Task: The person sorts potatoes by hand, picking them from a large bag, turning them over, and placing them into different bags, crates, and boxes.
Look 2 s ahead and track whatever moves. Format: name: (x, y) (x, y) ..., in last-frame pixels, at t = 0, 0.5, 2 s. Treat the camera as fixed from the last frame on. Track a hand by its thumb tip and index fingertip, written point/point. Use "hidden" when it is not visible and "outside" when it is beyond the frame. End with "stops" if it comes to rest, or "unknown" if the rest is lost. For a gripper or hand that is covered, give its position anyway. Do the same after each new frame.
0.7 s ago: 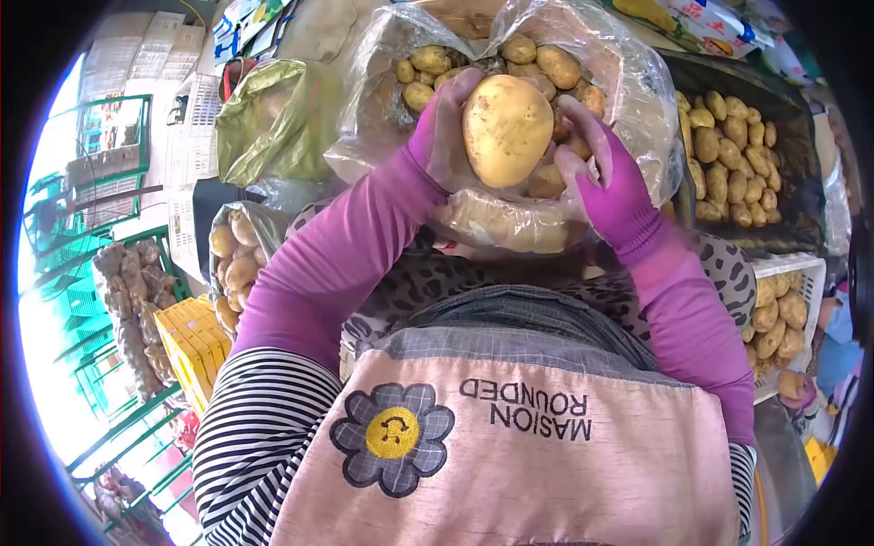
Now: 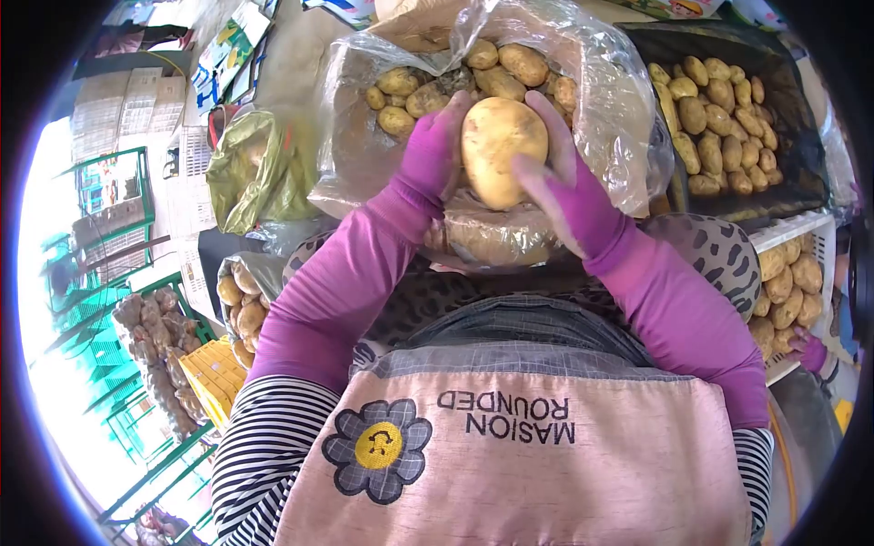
large yellow potato: (503, 150) (521, 150) (714, 121)
left hand: (473, 102)/(493, 102) (471, 102)/(487, 64) (475, 112)/(473, 93)
right hand: (517, 162)/(529, 102) (556, 105)/(498, 136) (722, 114)/(709, 84)

